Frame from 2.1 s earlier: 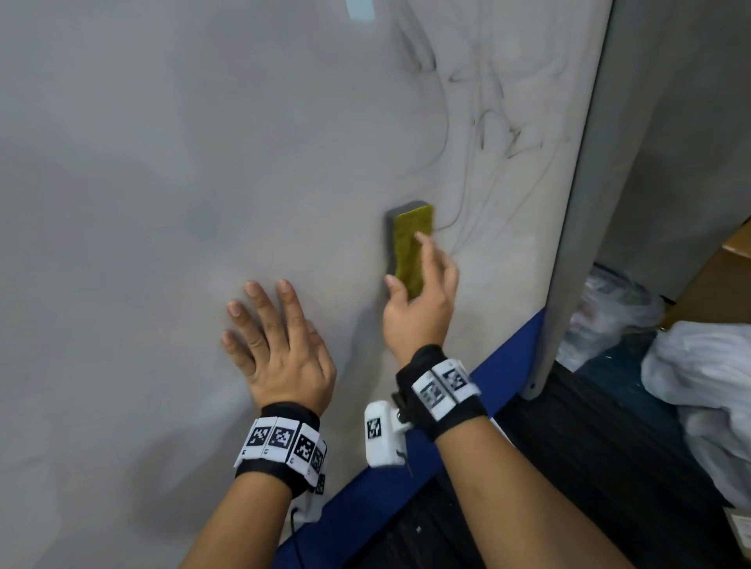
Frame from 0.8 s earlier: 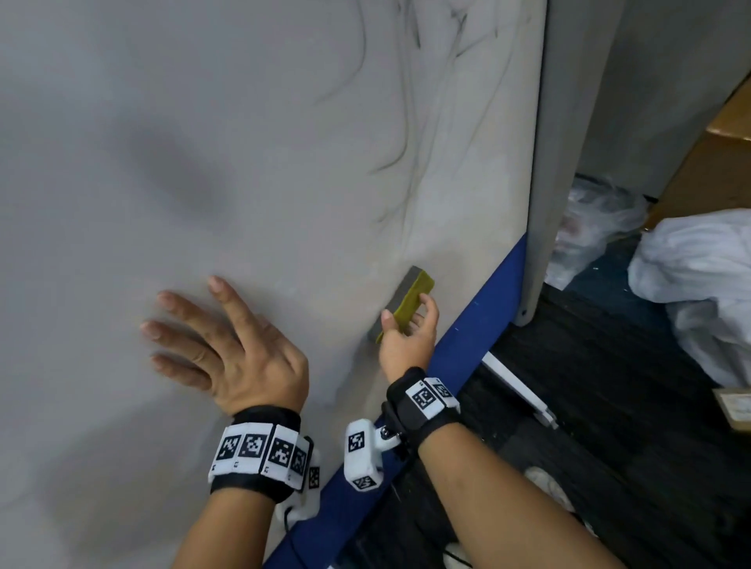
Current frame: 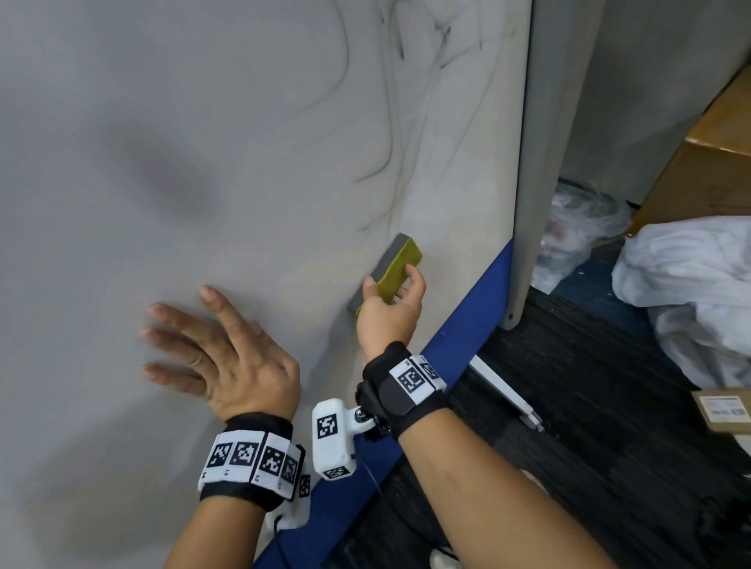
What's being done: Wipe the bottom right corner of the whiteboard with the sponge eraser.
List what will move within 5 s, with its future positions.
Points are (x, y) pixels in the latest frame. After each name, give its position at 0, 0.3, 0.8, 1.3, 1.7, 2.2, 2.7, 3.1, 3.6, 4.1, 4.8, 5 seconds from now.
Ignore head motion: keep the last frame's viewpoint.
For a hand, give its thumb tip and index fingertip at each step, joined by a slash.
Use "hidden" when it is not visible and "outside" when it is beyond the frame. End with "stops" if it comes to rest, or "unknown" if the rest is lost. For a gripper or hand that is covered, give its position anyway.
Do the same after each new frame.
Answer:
yellow and gray sponge eraser: (388, 275) (422, 301) (436, 283) (393, 205) (333, 216) (340, 198) (181, 7) (348, 39) outside outside outside outside
left hand: (245, 325)/(195, 288) (280, 279)/(267, 220) (324, 234)/(272, 189) (316, 236)/(283, 180) (244, 181)/(177, 106) (254, 199)/(200, 123) (73, 52)/outside outside outside unknown
right hand: (370, 282)/(406, 267) (409, 300)/(436, 293) (428, 278)/(452, 276) (376, 234)/(404, 192) (325, 256)/(344, 201) (330, 240)/(347, 183) (222, 96)/outside (323, 76)/(361, 13) outside outside outside outside

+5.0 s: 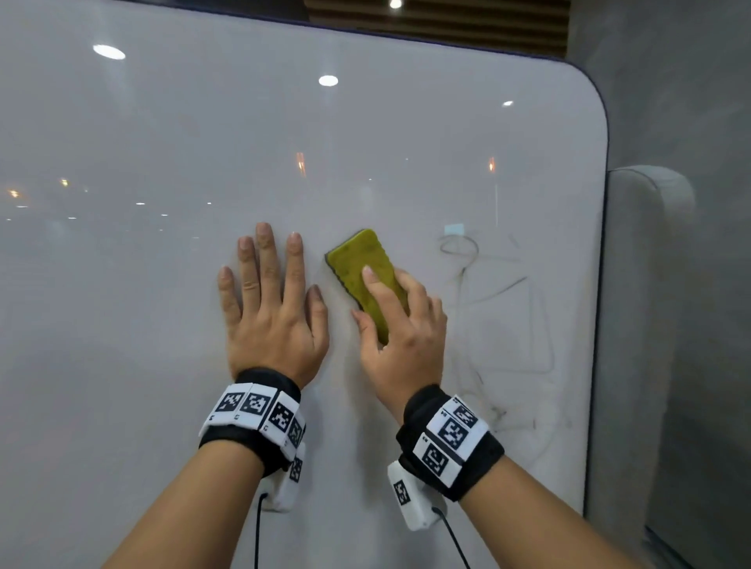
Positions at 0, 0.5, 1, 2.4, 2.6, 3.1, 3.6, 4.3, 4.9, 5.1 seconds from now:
yellow and gray sponge eraser: (366, 279) (367, 316) (396, 409) (473, 560) (482, 462) (545, 473) outside (550, 458) (518, 404) (507, 407)
left hand: (307, 286)/(284, 234) (304, 295)/(283, 243) (315, 316)/(289, 267) (406, 486)/(420, 435) (412, 488)/(421, 432) (477, 477)/(472, 422) (481, 477)/(480, 427) (467, 458)/(464, 415) (427, 409)/(428, 363) (433, 416)/(432, 368)
right hand: (360, 308)/(368, 271) (380, 352)/(372, 312) (400, 438)/(399, 405) (460, 548)/(479, 559) (463, 462)/(487, 461) (531, 465)/(551, 471) (540, 566)/outside (533, 456)/(555, 463) (501, 417)/(525, 407) (489, 418)/(514, 408)

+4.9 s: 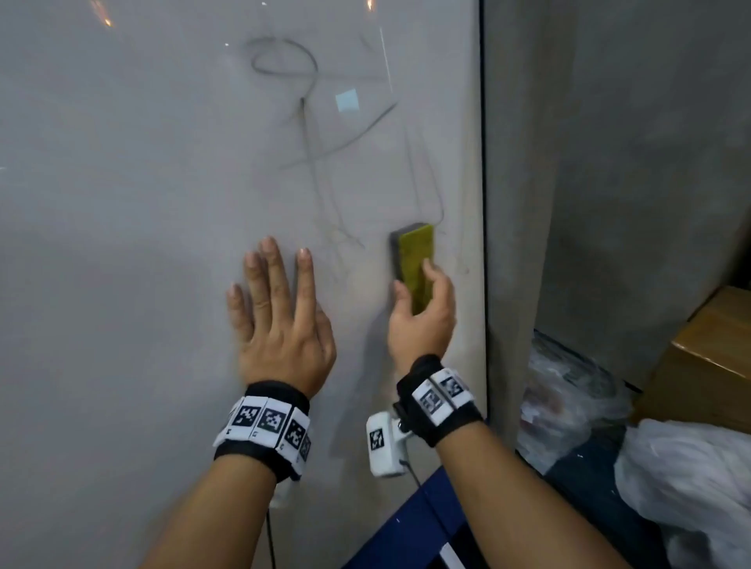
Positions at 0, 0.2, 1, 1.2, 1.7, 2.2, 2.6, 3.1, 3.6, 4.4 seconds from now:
yellow and gray sponge eraser: (413, 265) (401, 271) (391, 274) (436, 255) (473, 253) (389, 237) (338, 242) (337, 241) (392, 202) (433, 129)
left hand: (309, 300)/(293, 246) (317, 305)/(299, 250) (356, 296)/(305, 247) (363, 284)/(306, 247) (361, 277)/(303, 250) (303, 261)/(246, 197) (249, 252)/(219, 184) (251, 262)/(220, 189) (327, 229)/(269, 175) (321, 211)/(262, 143)
right hand: (398, 284)/(420, 265) (384, 288)/(408, 270) (382, 297)/(402, 271) (423, 271)/(445, 252) (458, 265)/(477, 253) (379, 261)/(399, 233) (338, 273)/(351, 239) (327, 273)/(347, 240) (380, 228)/(402, 196) (412, 145)/(438, 128)

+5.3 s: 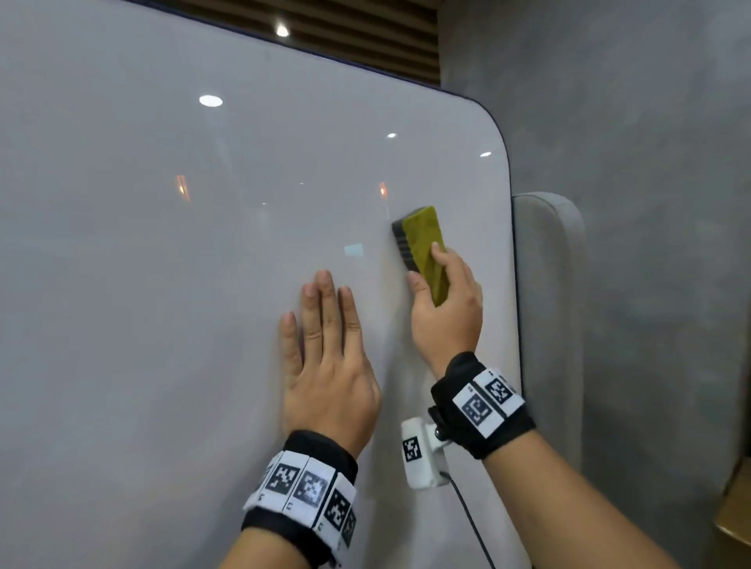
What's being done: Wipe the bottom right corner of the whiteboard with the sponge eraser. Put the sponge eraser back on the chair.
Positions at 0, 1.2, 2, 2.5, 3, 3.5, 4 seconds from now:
yellow and gray sponge eraser: (422, 252) (481, 307) (423, 356) (367, 417) outside hidden hidden
left hand: (346, 347)/(334, 285) (353, 350)/(340, 290) (337, 360)/(336, 309) (319, 444)/(322, 378) unknown
right hand: (413, 276)/(429, 252) (473, 324)/(488, 304) (428, 391)/(435, 355) (376, 463)/(378, 419) unknown

